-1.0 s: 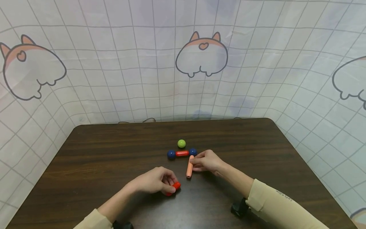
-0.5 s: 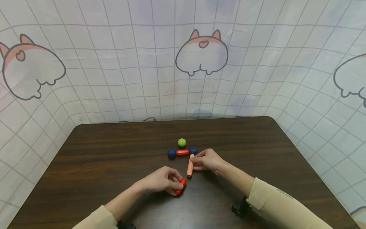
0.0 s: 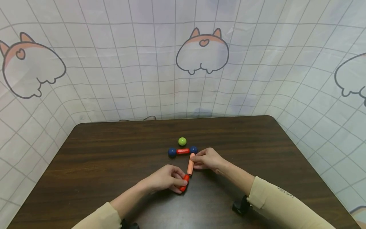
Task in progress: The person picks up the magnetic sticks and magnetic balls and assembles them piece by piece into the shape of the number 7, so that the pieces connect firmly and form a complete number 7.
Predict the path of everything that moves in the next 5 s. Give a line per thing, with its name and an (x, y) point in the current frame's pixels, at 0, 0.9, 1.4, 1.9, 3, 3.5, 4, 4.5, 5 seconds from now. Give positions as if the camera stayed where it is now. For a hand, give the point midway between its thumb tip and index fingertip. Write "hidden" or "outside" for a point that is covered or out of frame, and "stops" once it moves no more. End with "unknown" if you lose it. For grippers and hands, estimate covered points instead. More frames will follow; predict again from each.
red magnetic stick: (185, 183) (181, 185) (181, 183) (178, 183) (176, 185) (176, 182) (181, 184) (186, 182) (187, 182)
left hand: (186, 179) (184, 181) (181, 182) (179, 180) (180, 176) (180, 180) (184, 179) (187, 177) (185, 169)

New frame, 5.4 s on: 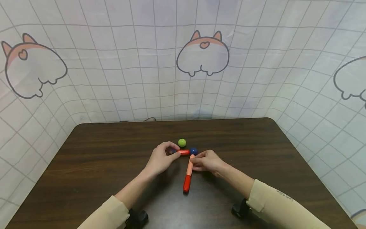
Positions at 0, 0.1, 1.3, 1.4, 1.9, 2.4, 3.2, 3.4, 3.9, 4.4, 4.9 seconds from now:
green magnetic ball: (182, 143) (182, 143) (182, 143) (182, 143) (180, 143) (176, 141) (171, 160) (171, 171) (173, 188) (179, 192) (181, 193)
left hand: (179, 151) (179, 149) (184, 140) (184, 141) (182, 141) (178, 139) (174, 158) (174, 168) (176, 185) (181, 189) (183, 191)

